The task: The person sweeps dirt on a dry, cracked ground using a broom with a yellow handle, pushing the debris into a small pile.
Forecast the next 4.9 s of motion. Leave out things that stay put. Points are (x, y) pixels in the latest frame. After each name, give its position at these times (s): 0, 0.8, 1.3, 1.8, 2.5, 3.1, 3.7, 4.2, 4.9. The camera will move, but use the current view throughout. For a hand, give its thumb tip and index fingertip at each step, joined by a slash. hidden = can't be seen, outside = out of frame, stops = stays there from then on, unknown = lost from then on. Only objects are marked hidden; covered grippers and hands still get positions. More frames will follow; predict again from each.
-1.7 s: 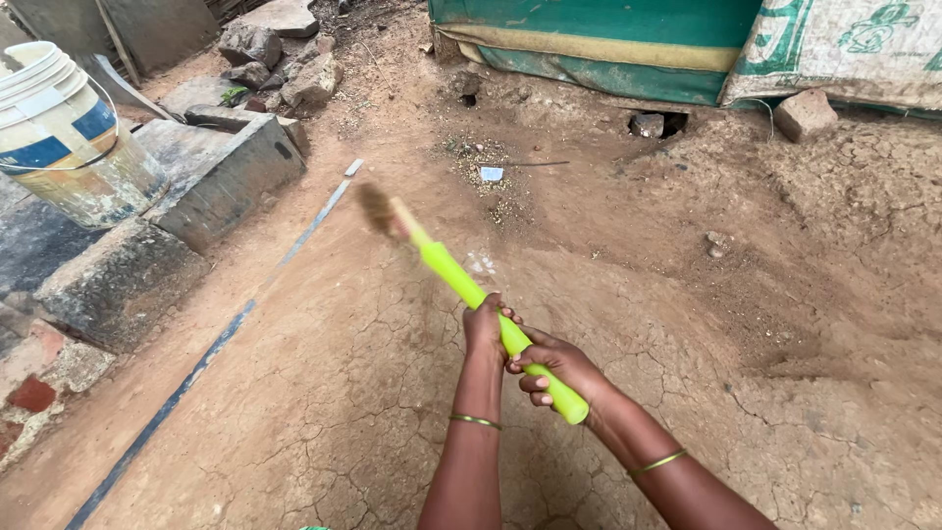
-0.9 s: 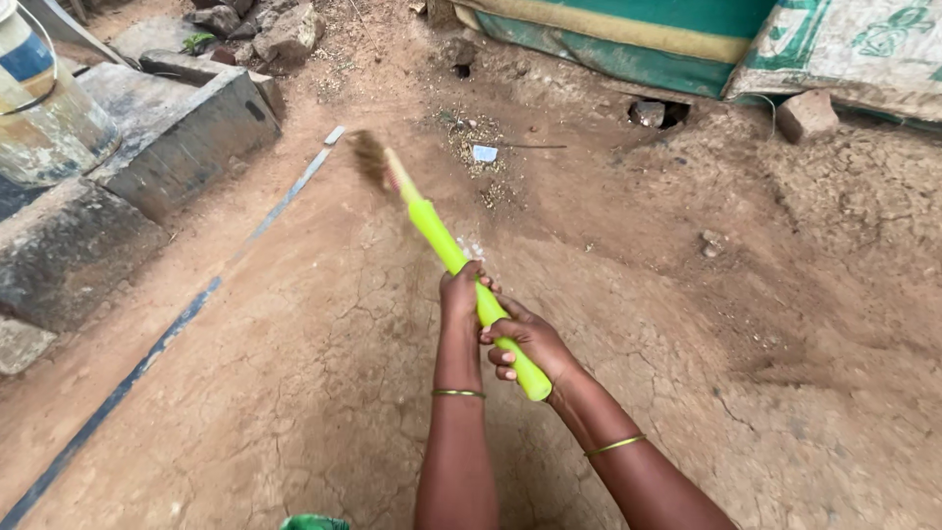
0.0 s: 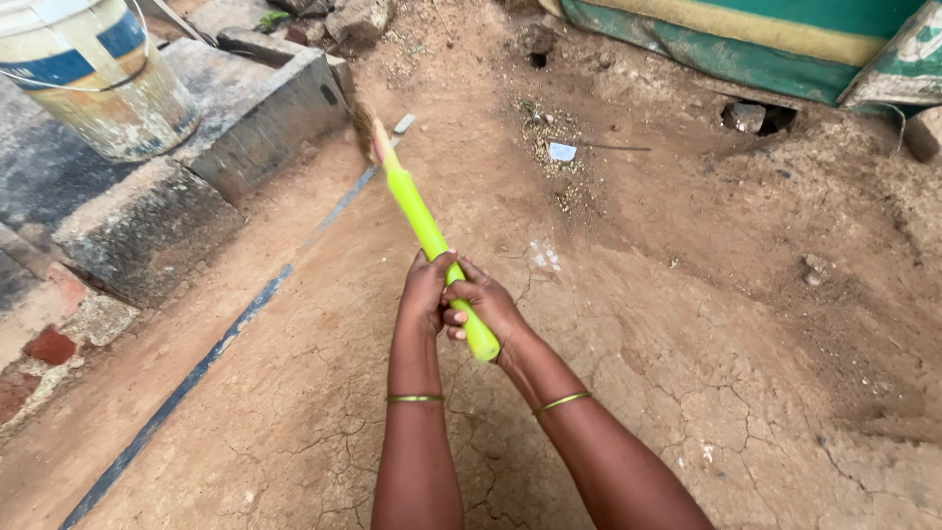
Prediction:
grass broom with yellow-green handle: (421, 221) (535, 207) (623, 242) (610, 185) (595, 213) (593, 260) (574, 267) (586, 253) (512, 279)
left hand: (452, 250)/(450, 251) (548, 275)/(542, 253) (596, 310)/(603, 294) (593, 270)/(597, 252) (600, 271)/(607, 283) (590, 310)/(591, 302) (550, 326)/(536, 299) (530, 316)/(544, 303) (531, 266)/(521, 262)
right hand: (449, 295)/(456, 255) (522, 319)/(550, 275) (581, 327)/(611, 293) (588, 287)/(618, 253) (583, 312)/(612, 270) (562, 357)/(595, 307) (496, 372)/(556, 323) (476, 398)/(547, 342) (342, 433)/(358, 299)

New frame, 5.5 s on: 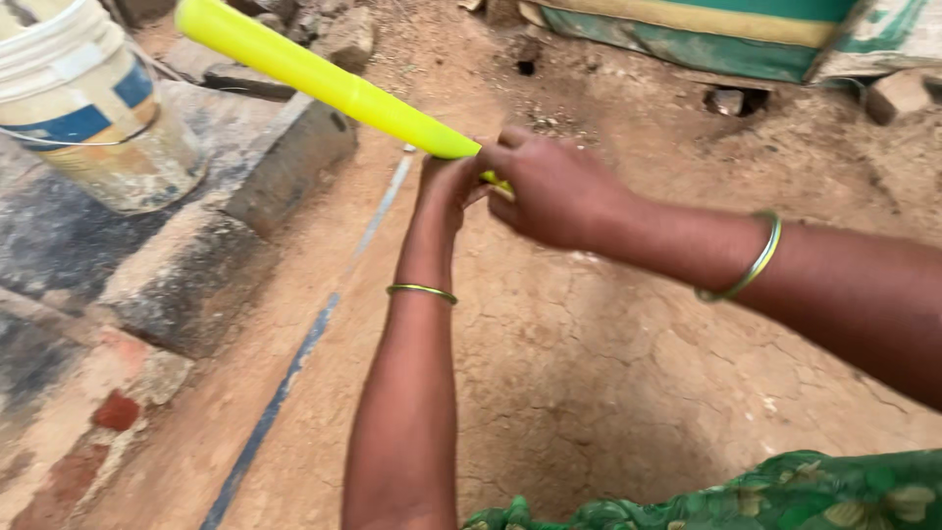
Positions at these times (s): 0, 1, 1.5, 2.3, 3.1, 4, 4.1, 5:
grass broom with yellow-green handle: (430, 135) (437, 208) (428, 210) (426, 147) (476, 44) (450, 66) (449, 70) (445, 85)
small white, blue and red wrapper: (577, 161) (577, 161) (577, 161) (577, 161) (577, 161) (577, 161) (577, 161) (589, 80)
pile of grit and dry debris: (556, 128) (556, 128) (556, 128) (556, 128) (556, 128) (556, 128) (556, 128) (594, 93)
left hand: (492, 144)/(488, 144) (430, 184)/(425, 194) (409, 199)/(398, 199) (385, 131)/(366, 123) outside (445, 28)/(445, 28) (443, 39)/(438, 37) (439, 70)/(432, 61)
right hand: (491, 203)/(486, 173) (504, 238)/(494, 211) (504, 231)/(477, 226) (450, 149)/(445, 144) (496, 105)/(499, 91) (491, 121)/(494, 106) (489, 117)/(494, 109) (483, 98)/(476, 87)

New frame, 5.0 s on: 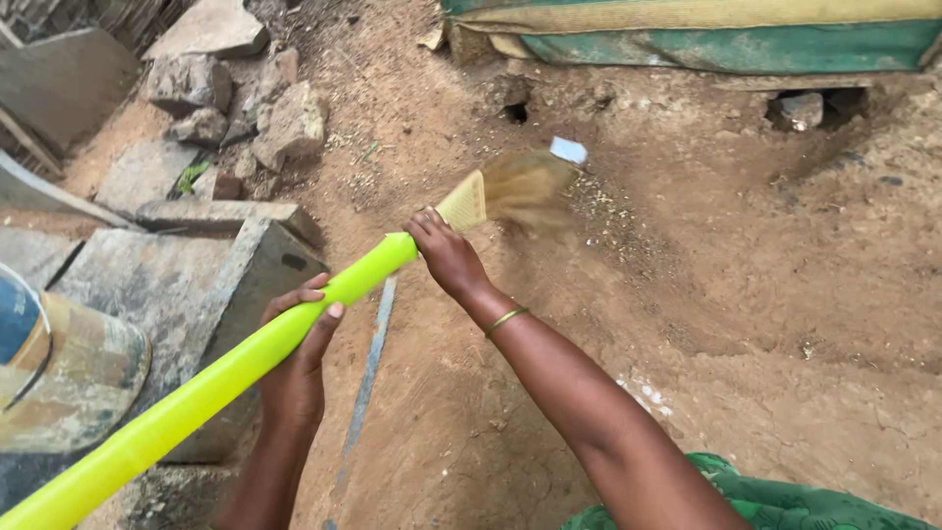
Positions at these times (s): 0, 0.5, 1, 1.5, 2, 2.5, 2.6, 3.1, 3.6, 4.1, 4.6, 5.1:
grass broom with yellow-green handle: (361, 277) (299, 261) (413, 295) (434, 305) (426, 297) (366, 278) (373, 291) (420, 339) (388, 306) (406, 336) (440, 285) (443, 283)
small white, blue and red wrapper: (568, 150) (533, 143) (498, 136) stops
pile of grit and dry debris: (592, 203) (517, 183) (517, 183) (517, 183) (542, 218) (525, 215) (525, 215) (525, 215) (519, 201) (492, 186) stops
left hand: (336, 307)/(319, 294) (173, 299)/(157, 309) (354, 289)/(346, 291) (409, 330)/(389, 323) (421, 330)/(405, 325) (260, 342)/(240, 327) (246, 342)/(237, 325) (351, 346)/(346, 357) (289, 378)/(285, 388) (323, 342)/(314, 366) (361, 355)/(360, 365) (376, 345)/(377, 347)
right hand: (425, 239)/(410, 225) (382, 215)/(358, 198) (501, 276)/(484, 256) (479, 275)/(479, 254) (450, 254)/(453, 239) (442, 237)/(427, 217) (457, 257)/(447, 240) (466, 297)/(486, 287) (421, 257)/(433, 238) (447, 294)/(466, 285) (480, 229)/(501, 199) (472, 246)/(478, 221)

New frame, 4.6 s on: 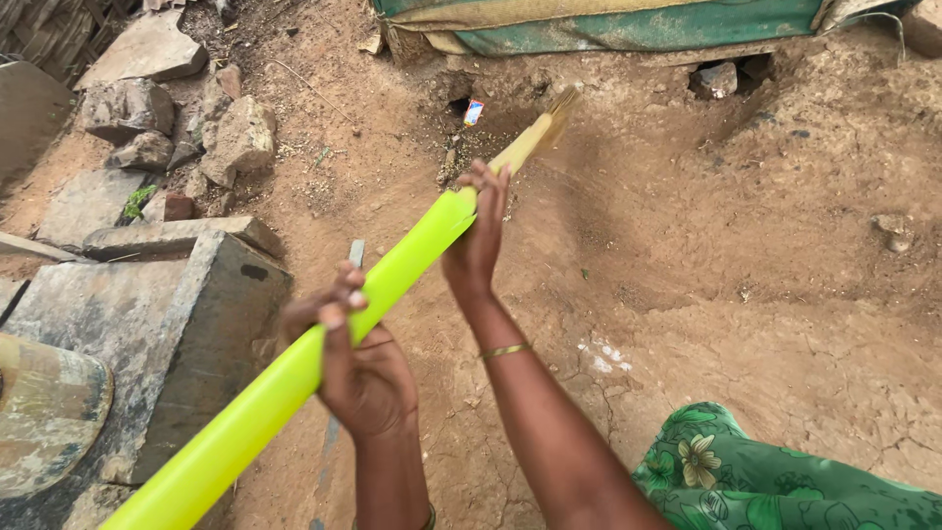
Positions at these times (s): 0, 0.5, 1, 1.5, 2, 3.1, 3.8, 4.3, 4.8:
grass broom with yellow-green handle: (415, 250) (419, 252) (444, 231) (401, 240) (403, 278) (341, 287) (383, 261) (377, 241) (380, 288)
pile of grit and dry debris: (465, 155) (465, 155) (465, 155) (465, 155) (465, 155) (465, 155) (445, 168) (435, 164) (435, 164)
left hand: (337, 307)/(338, 318) (353, 301)/(355, 306) (423, 290)/(403, 279) (193, 376)/(237, 361) (207, 320)/(215, 336) (250, 323)/(243, 344) (415, 298)/(396, 303) (342, 339)/(341, 343) outside/(133, 484)
right hand: (454, 201)/(471, 170) (449, 221)/(452, 195) (483, 162)/(473, 166) (449, 199)/(442, 186) (452, 253)/(466, 230) (316, 291)/(395, 239) (382, 239)/(386, 208) (383, 213)/(385, 189) (418, 271)/(438, 244)

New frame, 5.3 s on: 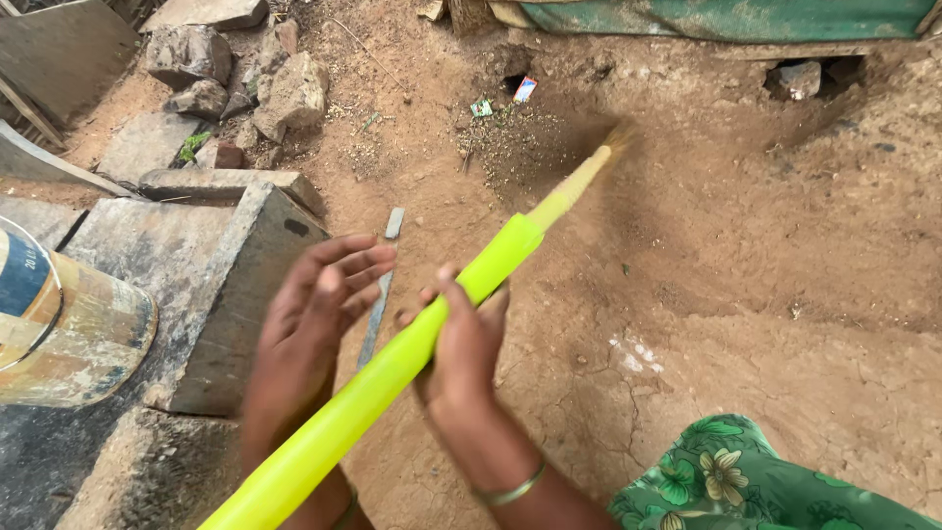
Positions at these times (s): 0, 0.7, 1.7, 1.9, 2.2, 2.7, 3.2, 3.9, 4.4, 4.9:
grass broom with yellow-green handle: (478, 280) (444, 276) (455, 222) (437, 229) (408, 276) (429, 247) (404, 275) (412, 235) (433, 228) (377, 251)
left hand: (327, 271)/(360, 248) (426, 273)/(438, 269) (455, 279)/(441, 269) (463, 276)/(423, 265) (444, 286)/(419, 296) (442, 282)/(423, 278) (427, 283)/(400, 282) (442, 282)/(397, 272) (439, 268)/(437, 282) (419, 263)/(422, 271)
right hand: (443, 273)/(464, 264) (421, 274)/(423, 268) (435, 235)/(455, 198) (423, 242)/(431, 211) (394, 277)/(394, 270) (415, 254)/(428, 227) (389, 261)/(389, 261) (402, 239)/(426, 200) (424, 257)/(426, 204) (376, 255)/(377, 230)

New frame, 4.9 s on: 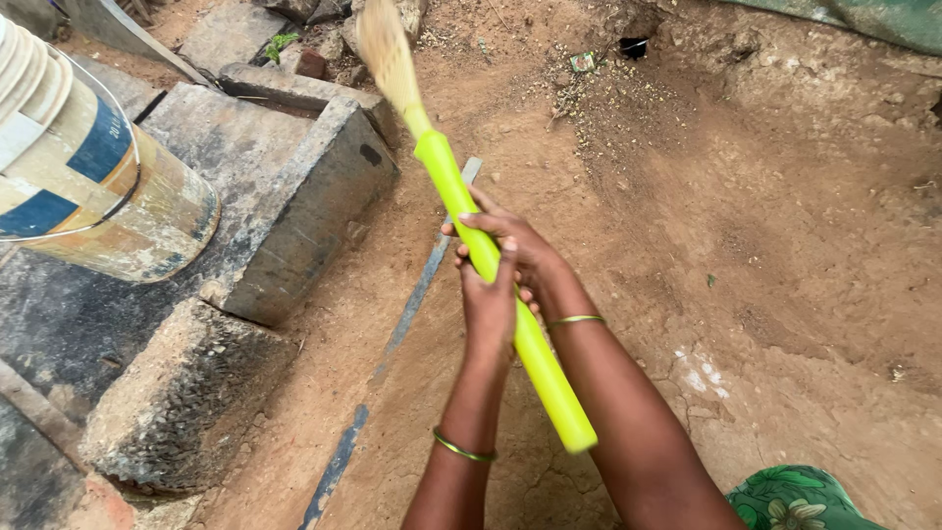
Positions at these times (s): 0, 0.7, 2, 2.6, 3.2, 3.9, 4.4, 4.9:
grass broom with yellow-green handle: (464, 213) (462, 211) (453, 177) (440, 151) (445, 141) (443, 139) (502, 127) (478, 98)
left hand: (513, 241)/(509, 248) (494, 248)/(496, 258) (453, 249)/(452, 246) (444, 233)/(446, 220) (431, 229)/(437, 215) (378, 214)/(423, 213) (451, 231)/(480, 234) (379, 219)/(424, 204)
right hand: (461, 218)/(462, 187) (454, 221)/(470, 188) (437, 208)/(470, 170) (430, 172)/(459, 138) (430, 163)/(465, 129) (421, 156)/(463, 129) (488, 134)/(495, 126) (467, 98)/(475, 84)

